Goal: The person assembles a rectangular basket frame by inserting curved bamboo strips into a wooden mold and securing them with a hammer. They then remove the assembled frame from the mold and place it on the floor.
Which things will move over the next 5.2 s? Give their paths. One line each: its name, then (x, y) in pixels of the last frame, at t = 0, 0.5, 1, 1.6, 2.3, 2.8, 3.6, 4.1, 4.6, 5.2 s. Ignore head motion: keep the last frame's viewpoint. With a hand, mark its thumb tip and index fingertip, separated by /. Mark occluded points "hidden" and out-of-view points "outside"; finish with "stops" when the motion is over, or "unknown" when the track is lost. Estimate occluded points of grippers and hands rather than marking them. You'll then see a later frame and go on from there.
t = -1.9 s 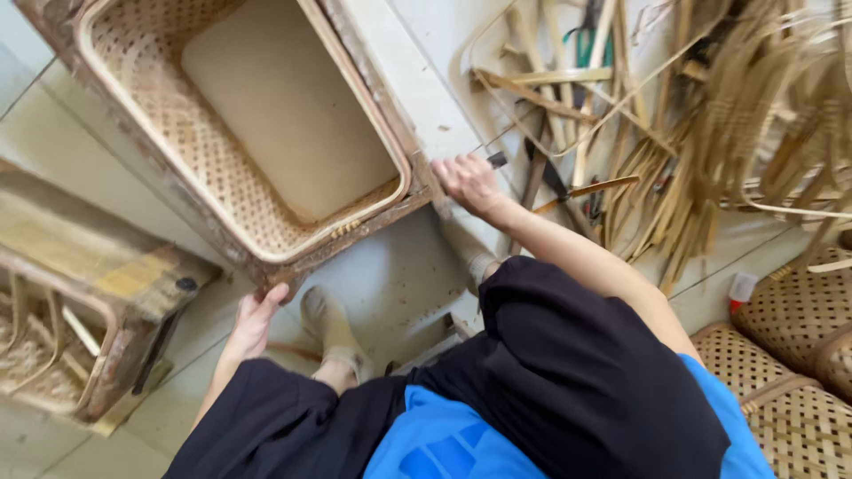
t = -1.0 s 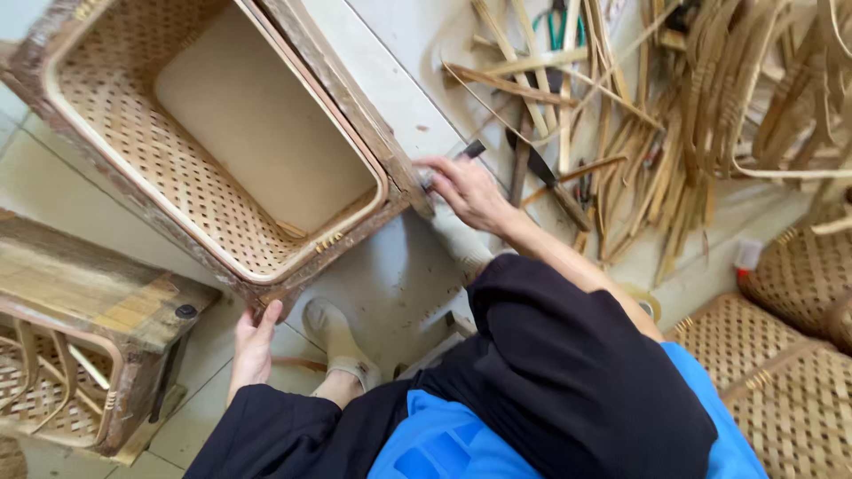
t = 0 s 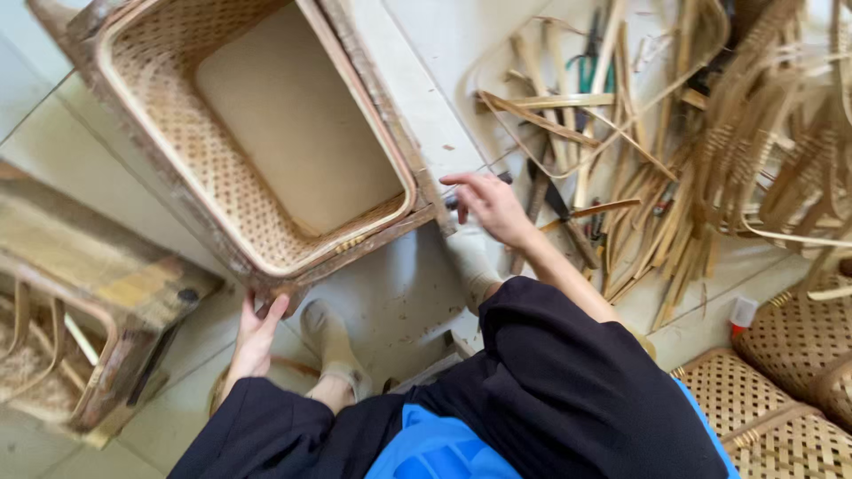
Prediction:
metal socket wrench: (478, 190) (473, 170) (526, 155) (533, 138) stops
knife with dark blade and wooden handle: (566, 220) (566, 220) (566, 220) (566, 220) (566, 220) (566, 220) (561, 198) (575, 193) (443, 240) (355, 234)
wooden mold with woven basket: (260, 109) (246, 99) (250, 112) (247, 105) (255, 128) (281, 125) (269, 112) (277, 109) (275, 129) (261, 129)
left hand: (284, 295)/(257, 275) (279, 294)/(259, 269) (279, 294)/(261, 273) (280, 293)/(262, 270) (311, 300)/(298, 282) (300, 289)/(269, 272) (295, 268)/(307, 246) (291, 268)/(297, 251) (288, 264)/(296, 250) (302, 264)/(292, 252)
right hand: (456, 180)/(444, 170) (451, 186)/(445, 172) (507, 172)/(492, 143) (463, 177)/(450, 168) (434, 226)/(432, 171) (440, 221)/(436, 177) (531, 219)/(535, 195) (582, 226)/(580, 195) (423, 280)/(387, 260) (361, 257)/(324, 250)

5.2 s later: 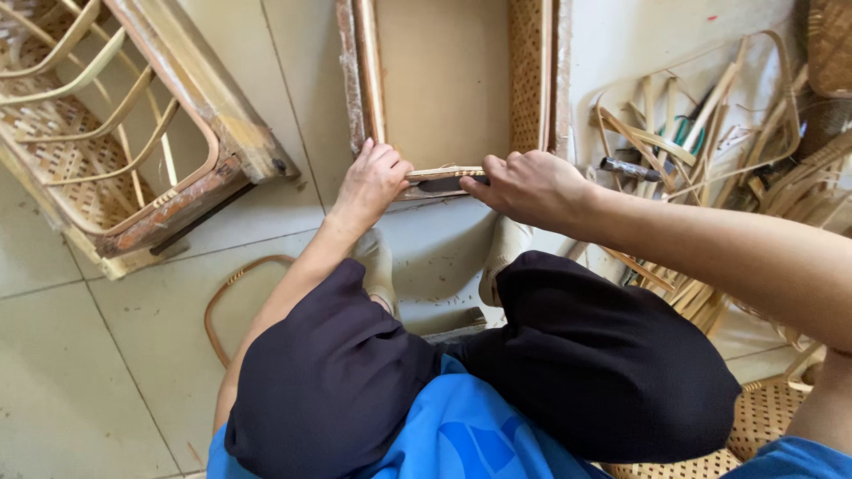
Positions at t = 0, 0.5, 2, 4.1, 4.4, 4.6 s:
knife with dark blade and wooden handle: (469, 184) (566, 178) (575, 180) hidden hidden (668, 65)
wooden mold with woven basket: (453, 60) (456, 61) (454, 50) (463, 48) (465, 56) (461, 45)
left hand: (406, 188)/(407, 173) (406, 188)/(407, 172) (408, 186)/(409, 170) (383, 106)/(364, 44) (389, 100)/(371, 44) (453, 136)/(451, 101)
right hand: (497, 193)/(462, 176) (567, 194)/(548, 181) (583, 211)/(577, 182) unknown

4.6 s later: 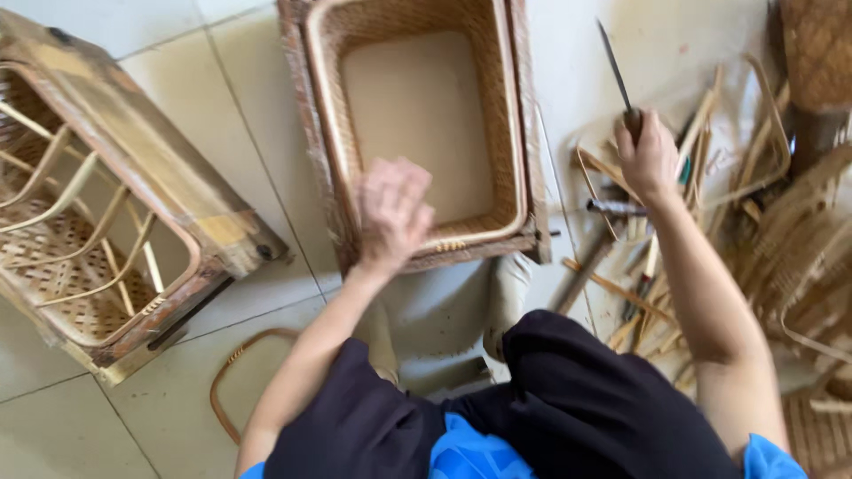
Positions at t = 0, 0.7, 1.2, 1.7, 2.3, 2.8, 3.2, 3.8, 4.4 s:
knife with dark blade and wooden handle: (628, 106) (603, 151) stops
left hand: (421, 205)/(414, 174) (470, 238)/(465, 221) (469, 239)/(463, 227) (404, 180)/(368, 136) (343, 180)/(319, 130) (338, 180)/(316, 127) (363, 246)/(296, 191) (361, 278)/(337, 243) (367, 281)/(335, 247)
right hand: (614, 126)/(631, 107) (513, 255)/(533, 203) (512, 250)/(533, 209) (538, 243)/(543, 212) (511, 164)/(517, 97) (513, 159)/(517, 92) (431, 238)/(419, 216) (408, 250)/(407, 234) (408, 251)/(406, 237)

